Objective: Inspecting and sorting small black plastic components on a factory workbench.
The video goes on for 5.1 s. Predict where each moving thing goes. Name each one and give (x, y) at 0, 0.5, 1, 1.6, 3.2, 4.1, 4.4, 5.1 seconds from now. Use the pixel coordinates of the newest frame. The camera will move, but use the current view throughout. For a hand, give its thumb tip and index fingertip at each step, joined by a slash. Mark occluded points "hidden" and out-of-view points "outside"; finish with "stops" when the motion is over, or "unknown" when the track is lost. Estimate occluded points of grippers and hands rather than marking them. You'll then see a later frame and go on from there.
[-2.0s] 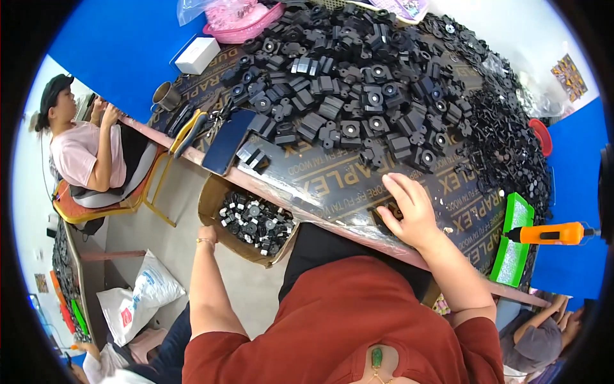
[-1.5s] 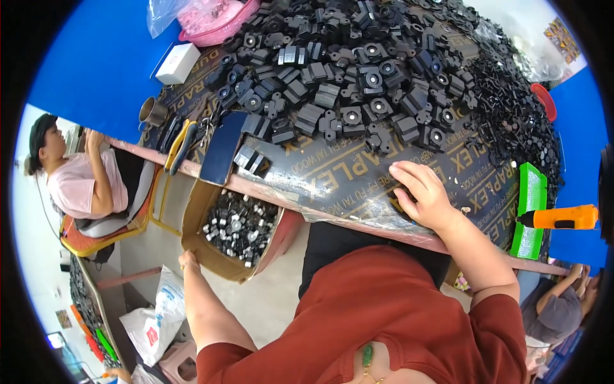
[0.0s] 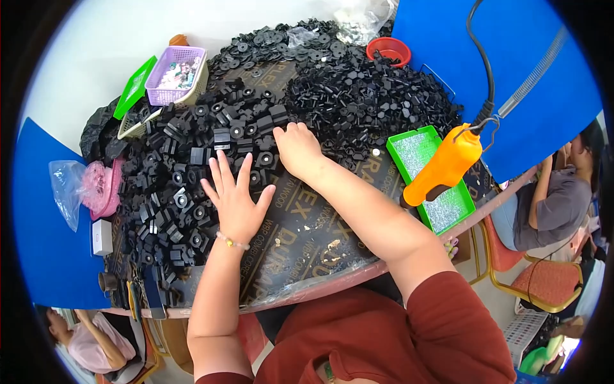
black plastic housing: (266, 160) (266, 185) (276, 184) (281, 186) (279, 205) stops
black plastic housing: hidden (266, 161) (266, 161) (266, 161) (271, 157) (260, 184) stops
small black plastic insert: hidden (307, 172) (300, 166) (292, 187) hidden hidden hidden hidden
small black plastic insert: hidden hidden hidden hidden hidden (300, 160) (297, 160) (282, 168)
left hand: (266, 189)/(247, 156) (269, 185)/(267, 168) (276, 188)/(272, 172) (272, 188)/(275, 167) (236, 184)/(229, 166) (259, 187)/(252, 170) (259, 187)/(249, 172) (246, 186)/(249, 165)
right hand: (284, 147)/(282, 135) (313, 173)/(305, 162) (307, 165)/(299, 155) (295, 175)/(288, 169) (284, 165)/(279, 146) (307, 164)/(292, 152) (298, 162)/(291, 145) (295, 165)/(291, 160)

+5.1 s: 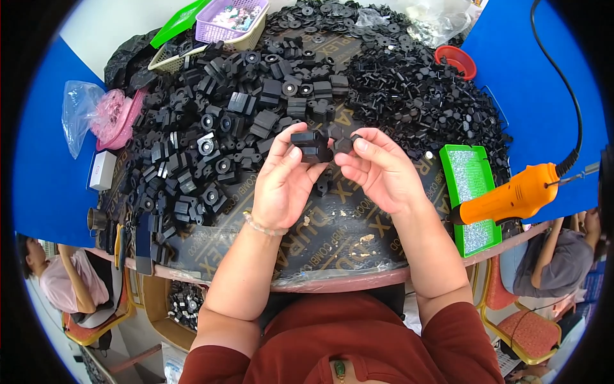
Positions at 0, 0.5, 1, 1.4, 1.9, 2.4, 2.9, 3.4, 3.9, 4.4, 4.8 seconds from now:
cardboard box of parts: (176, 309) (176, 309) (176, 309) (188, 292) (169, 299) hidden hidden hidden hidden hidden hidden
black plastic housing: (311, 147) (313, 145) (375, 163) (388, 198) (385, 254) (386, 254) (348, 227) (310, 200) (314, 149) (307, 169) (314, 170)
small black plastic insert: (342, 139) (335, 155) hidden hidden hidden hidden hidden hidden hidden hidden hidden
small black plastic insert: hidden hidden hidden hidden hidden hidden hidden (368, 152) (355, 152) (363, 146) (383, 159)
left hand: (297, 147)/(304, 124) (302, 150)/(304, 121) (245, 298)/(237, 275) (169, 265)/(168, 268) (187, 190)/(191, 185) (236, 226)/(235, 216) (256, 315)/(252, 295) (304, 213)/(312, 183) (298, 146)/(310, 131) (305, 167)/(314, 147) (304, 162)/(315, 154)
right hand: (360, 140)/(354, 134) (341, 154)/(342, 146) (375, 182)/(376, 143) (366, 197)/(376, 158) (388, 264)/(388, 242) (384, 262)/(386, 241) (312, 212)/(316, 166) (375, 155)/(375, 151) (364, 159)/(356, 139) (373, 153)/(367, 140) (372, 168)/(377, 157)

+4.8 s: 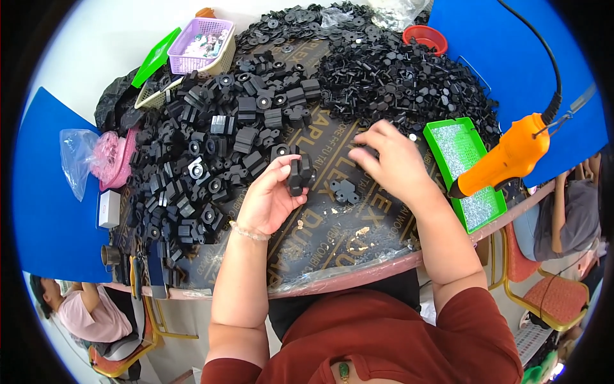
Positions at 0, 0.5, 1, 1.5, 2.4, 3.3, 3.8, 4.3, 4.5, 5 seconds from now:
black plastic housing: (343, 191) (347, 170) (336, 162) (318, 167) stops
black plastic housing: (300, 175) (308, 188) (304, 188) (301, 181) stops
black plastic housing: (281, 153) (281, 153) (281, 153) (291, 155) (305, 174) (314, 180) (316, 180) (320, 180) (339, 162) (343, 157)
small black plastic insert: hidden hidden hidden (368, 134) (334, 167) (340, 164) (337, 172) hidden hidden hidden
left hand: (287, 168)/(298, 159) (288, 193)/(299, 191) (307, 199)/(306, 174) (276, 169)/(283, 143) (317, 185)/(302, 146) (328, 199)/(312, 152) (326, 201)/(321, 164) (315, 188)/(307, 167) (318, 189)/(295, 143) (326, 197)/(305, 145)
right hand: (354, 161)/(359, 150) (343, 178)/(340, 152) (341, 164)/(333, 150) (374, 137)/(373, 130) (341, 163)/(334, 149) (350, 161)/(338, 145) (345, 167)/(333, 154) (325, 206)/(314, 157) (344, 183)/(336, 143) (351, 165)/(354, 142)

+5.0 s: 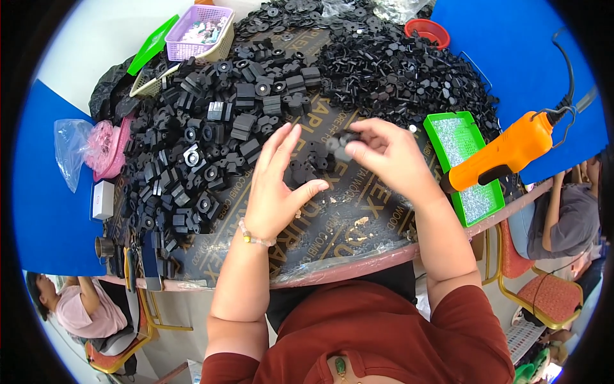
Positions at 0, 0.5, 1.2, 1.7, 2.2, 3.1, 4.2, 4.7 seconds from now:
black plastic housing: hidden hidden (302, 94) (292, 149) (305, 154) (300, 150) (337, 141) hidden
small black plastic insert: hidden hidden hidden (359, 126) (369, 111) (309, 151) hidden hidden
left hand: (324, 186)/(303, 133) (301, 176)/(288, 137) (284, 153)/(264, 123) (278, 149)/(282, 134) (284, 150)/(294, 133) (282, 152)/(291, 136) (333, 189)/(318, 144) (257, 141)/(257, 126)
right hand: (350, 154)/(354, 131) (330, 151)/(342, 134) (312, 102)/(312, 92) (362, 129)/(361, 119) (366, 120)/(367, 108) (318, 170)/(317, 157) (342, 154)/(339, 133) (279, 101)/(289, 95)

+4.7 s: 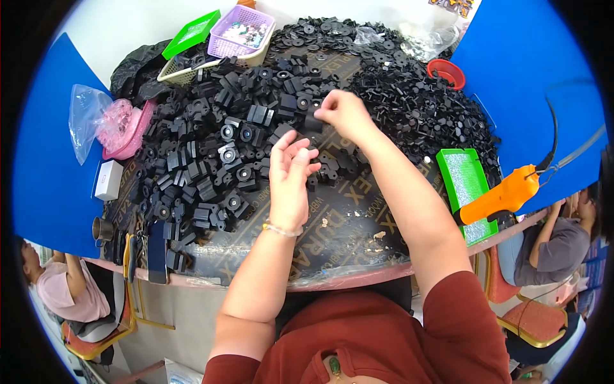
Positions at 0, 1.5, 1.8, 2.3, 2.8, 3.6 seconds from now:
black plastic housing: (315, 118) (345, 167) (343, 171) (352, 173) (361, 184) (361, 150)
left hand: (300, 151)/(297, 136) (349, 180)/(335, 150) (351, 181)/(335, 148) (349, 183)/(349, 159) (367, 207)/(362, 165) (345, 204)/(337, 165)
right hand: (315, 117)/(324, 113) (374, 173)/(366, 161) (377, 176)/(369, 163) (376, 192)/(362, 183) (375, 191)/(378, 164) (373, 168)/(368, 155)

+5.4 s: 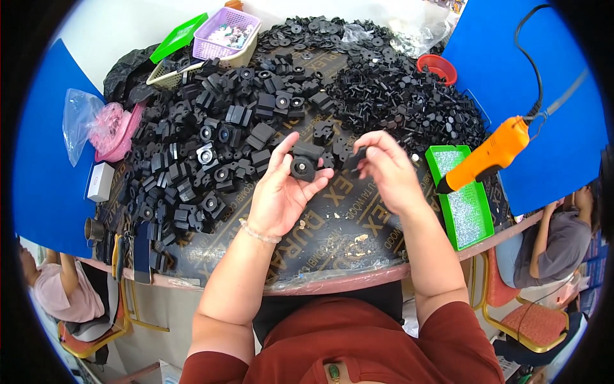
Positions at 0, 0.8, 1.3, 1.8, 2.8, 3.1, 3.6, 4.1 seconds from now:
black plastic housing: (306, 162) (311, 168) (315, 167) (350, 164) hidden hidden hidden hidden
black plastic housing: hidden hidden hidden hidden (320, 122) (297, 142) (322, 176) (268, 162)
small black plastic insert: (355, 159) (338, 160) (333, 164) hidden hidden hidden hidden hidden
left hand: (287, 155)/(304, 147) (322, 185)/(303, 159) (327, 190)/(311, 163) (326, 188)/(315, 169) (257, 159)/(262, 139) (268, 145)/(281, 130) (314, 175)/(312, 154) (265, 173)/(264, 147)
right hand: (367, 149)/(357, 145) (354, 161)/(349, 151) (343, 169)/(342, 157) (363, 168)/(353, 146) (312, 132)/(328, 117) (314, 142)/(297, 122) (368, 181)/(368, 144) (352, 187)/(344, 160)

